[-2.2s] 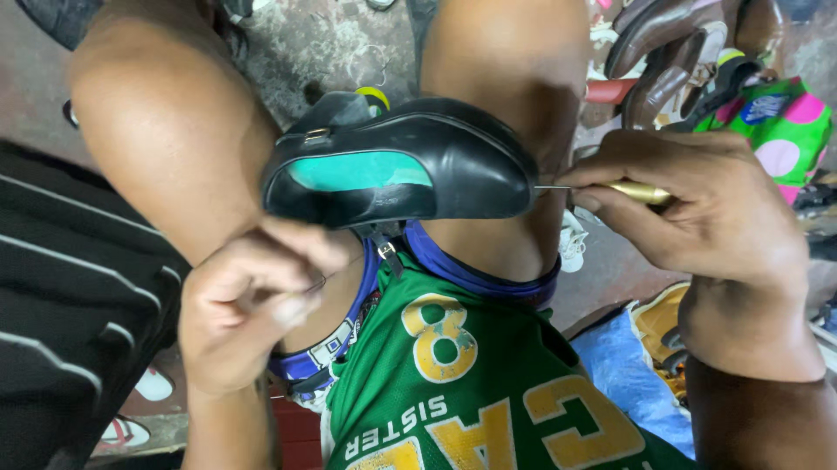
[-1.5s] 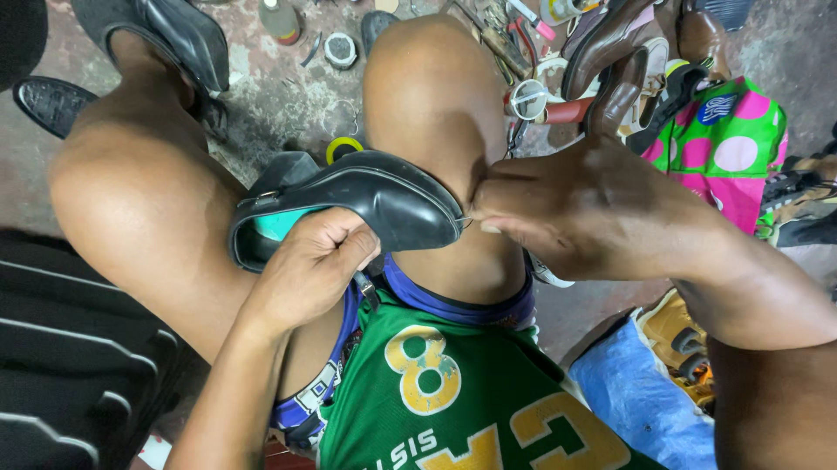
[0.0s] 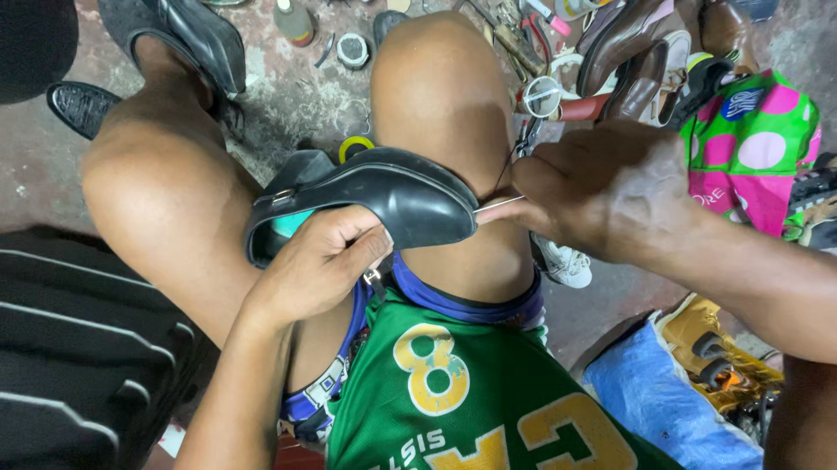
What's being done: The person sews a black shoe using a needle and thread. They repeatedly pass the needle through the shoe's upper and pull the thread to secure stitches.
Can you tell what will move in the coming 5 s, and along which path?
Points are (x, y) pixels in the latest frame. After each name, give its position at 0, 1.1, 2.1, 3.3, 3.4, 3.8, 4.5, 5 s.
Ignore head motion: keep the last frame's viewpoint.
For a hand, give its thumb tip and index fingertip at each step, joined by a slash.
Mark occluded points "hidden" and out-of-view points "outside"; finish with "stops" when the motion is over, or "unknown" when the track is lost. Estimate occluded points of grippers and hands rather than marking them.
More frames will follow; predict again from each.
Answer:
brass-handled sewing awl: (513, 200) (597, 215) (509, 217) (517, 214) (511, 206) (511, 214) (470, 213) (498, 215)
black sewing thread: (505, 170) (514, 218) (500, 252) (489, 213) (491, 209) (267, 289) (351, 261) (316, 271)
left hand: (387, 241)/(381, 254) (495, 249)/(493, 230) (501, 257)/(481, 166) (390, 264)/(373, 241) (375, 267)/(369, 254) (226, 306)/(197, 360) (303, 244)/(302, 253) (292, 253)/(291, 245)
right hand: (489, 220)/(539, 195) (537, 236)/(601, 205) (505, 208)/(508, 194) (472, 257)/(491, 174) (454, 249)/(478, 172) (449, 237)/(468, 176) (430, 245)/(438, 174) (445, 247)/(457, 178)

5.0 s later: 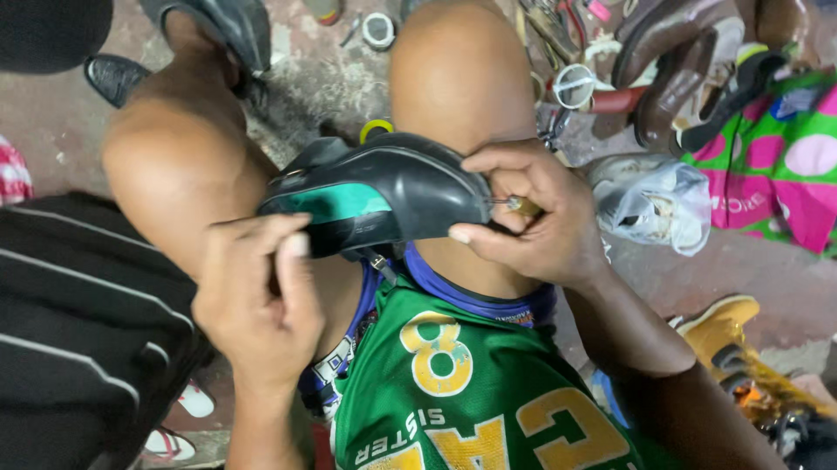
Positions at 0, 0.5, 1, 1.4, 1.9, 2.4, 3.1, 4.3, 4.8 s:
black heeled shoe with teal insole: (375, 192) (363, 185) (363, 179) (363, 179) (362, 179) (355, 192) (361, 172) (360, 172) (349, 169)
brass-handled sewing awl: (515, 204) (507, 204) (493, 208) (560, 199) (453, 218) (597, 167) (533, 247) (478, 229) hidden
black sewing thread: (329, 248) (285, 256) (230, 267) (248, 253) (545, 156) (496, 212) (518, 180) (524, 170) (524, 170)
left hand: (307, 227)/(306, 220) (352, 218)/(346, 216) (352, 213)/(324, 252) (369, 220)/(363, 214) (387, 224)/(373, 234) (412, 231)/(396, 207) (429, 240)/(411, 206) (462, 239)/(407, 202) (426, 239)/(376, 213)
right hand: (460, 232)/(476, 163) (473, 248)/(482, 137) (468, 239)/(482, 181) (523, 204)/(526, 216) (423, 203)/(459, 212) (631, 136)/(575, 146) (502, 239)/(479, 215) (532, 247)/(491, 211) (481, 229)/(480, 225)

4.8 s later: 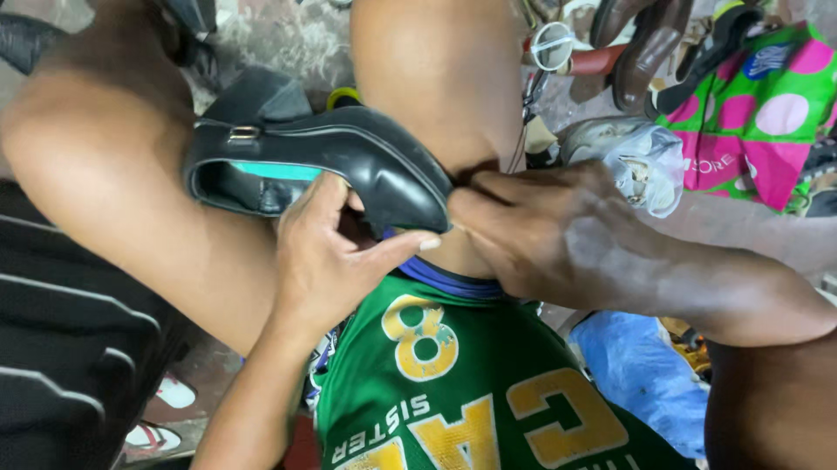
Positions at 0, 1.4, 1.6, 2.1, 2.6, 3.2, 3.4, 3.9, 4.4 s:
black heeled shoe with teal insole: (320, 157) (334, 175) (342, 175) (342, 171) (346, 170) (335, 168) (332, 169) (332, 169) (340, 174)
brass-handled sewing awl: hidden (526, 216) (514, 221) (481, 229) (478, 226) (478, 215) (500, 207) (595, 179) (591, 220)
black sewing thread: (515, 150) hidden hidden hidden hidden hidden (517, 153) (497, 198) (515, 200)
left hand: (413, 232)/(356, 206) (352, 226)/(362, 219) (374, 214)/(367, 222) (388, 222)/(376, 238) (389, 219)/(378, 237) (372, 218)/(360, 227) (371, 217)/(363, 227) (353, 216)/(354, 207) (486, 235)/(497, 212)
right hand: (475, 222)/(473, 218) (498, 226)/(490, 209) (500, 226)/(490, 209) (500, 233)/(499, 220) (494, 235)/(497, 225) (505, 229)/(516, 211) (482, 228)/(550, 202) (534, 200)/(607, 188) (521, 237)/(593, 215)

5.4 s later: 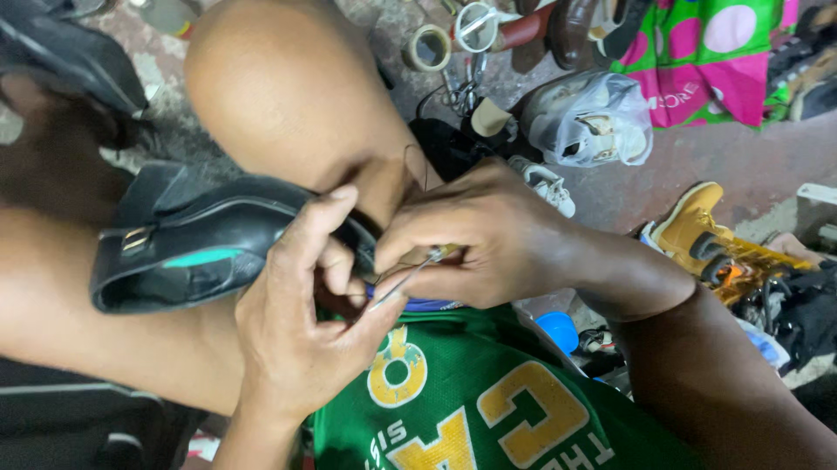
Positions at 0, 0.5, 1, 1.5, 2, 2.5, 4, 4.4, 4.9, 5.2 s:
black heeled shoe with teal insole: (229, 238) (213, 243) (203, 254) (212, 245) (233, 243) (229, 235) (240, 239) (233, 239) (240, 238) (233, 236)
brass-handled sewing awl: (438, 253) (429, 246) (443, 242) (458, 238) (423, 228) (416, 227) (437, 235) (425, 252) (446, 187) (457, 153)
black sewing thread: (413, 167) (371, 283) (390, 281) (400, 247) (415, 236) (159, 332) hidden hidden (386, 187) (392, 193)
left hand: (402, 271)/(330, 187) (424, 273)/(345, 192) (430, 284)/(323, 184) (323, 305)/(286, 280) (272, 304)/(268, 304) outside/(11, 444) (270, 285)/(243, 315) (293, 277)/(272, 266) (293, 282)/(286, 274) (358, 276)/(340, 253)
right hand: (399, 285)/(394, 258) (392, 268)/(387, 237) unknown

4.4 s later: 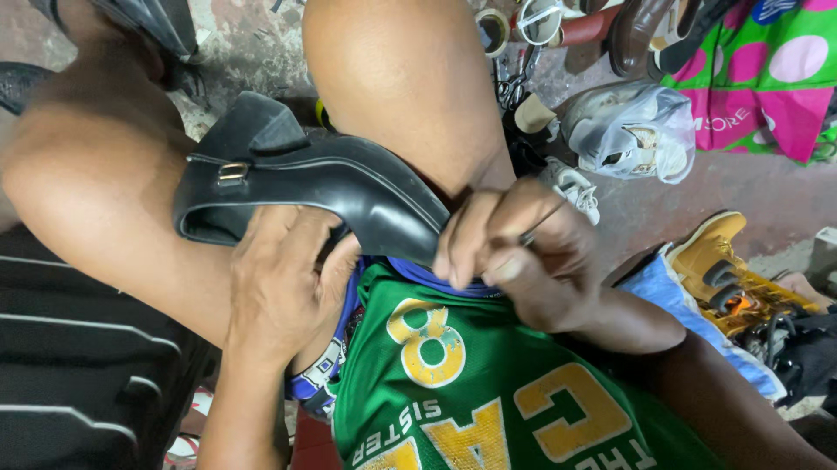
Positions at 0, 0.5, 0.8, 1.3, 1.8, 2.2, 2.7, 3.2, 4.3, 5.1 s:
brass-handled sewing awl: (534, 231) (557, 172) (569, 141) (472, 230) (454, 231) (453, 223) (478, 224) (506, 224) (464, 227) (448, 219)
black sewing thread: hidden (491, 161) (492, 169) (496, 164) (496, 164) (496, 164) (496, 164) (191, 295) hidden (491, 158)
left hand: (356, 236)/(340, 221) (359, 241)/(353, 232) (422, 248)/(409, 222) (410, 254)/(398, 222) (418, 248)/(405, 224) (433, 246)/(401, 227) (434, 242)/(399, 220) (169, 300)/(136, 302) (353, 233)/(349, 249) (355, 228)/(355, 235)
right hand: (498, 255)/(505, 255) (475, 218)/(479, 230) (569, 158)/(540, 165) (491, 242)/(465, 226) (506, 247)/(463, 218) (509, 246)/(473, 213) (468, 230)/(470, 228) (481, 223)/(488, 216) (478, 236)/(473, 223) (486, 225)/(470, 202)

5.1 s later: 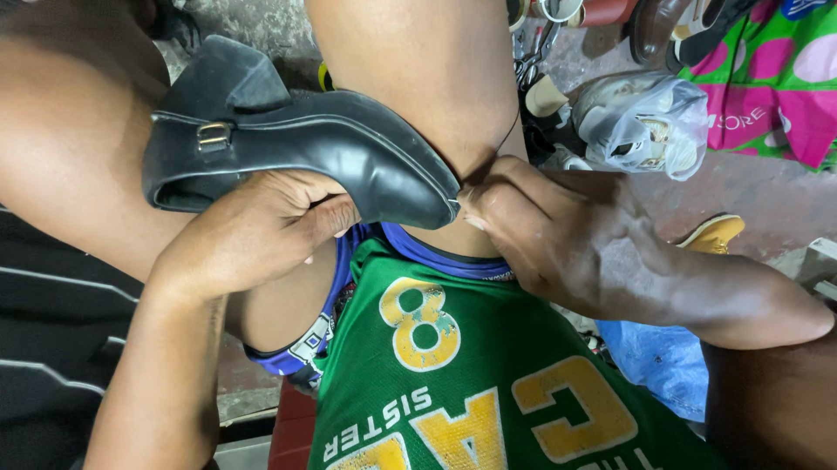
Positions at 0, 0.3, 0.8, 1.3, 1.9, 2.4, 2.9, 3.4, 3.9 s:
black heeled shoe with teal insole: (301, 146) (309, 148) (305, 151) (315, 151) (314, 163) (283, 169) (284, 169) (294, 162) (321, 159)
brass-handled sewing awl: (456, 201) (463, 201) (542, 165) (598, 177) (546, 210) (582, 211) (533, 225) (498, 235) (517, 200)
black sewing thread: (507, 134) (512, 131) (488, 170) (503, 186) (491, 209) (487, 246) (507, 226) (469, 258) (487, 198)
left hand: (355, 207)/(356, 216) (359, 209)/(352, 224) (352, 210)/(351, 221) (344, 226)/(316, 205) (429, 222)/(418, 197) (489, 256)/(491, 168) (509, 263)/(464, 160) (477, 259)/(454, 171) (370, 231)/(355, 208)
right hand: (497, 209)/(482, 182) (501, 211)/(498, 189) (493, 207)/(583, 164) (544, 185)/(630, 180) (483, 288)/(497, 198) (513, 251)/(528, 224) (762, 15)/(769, 12) (526, 217)/(511, 198) (453, 245)/(481, 159)

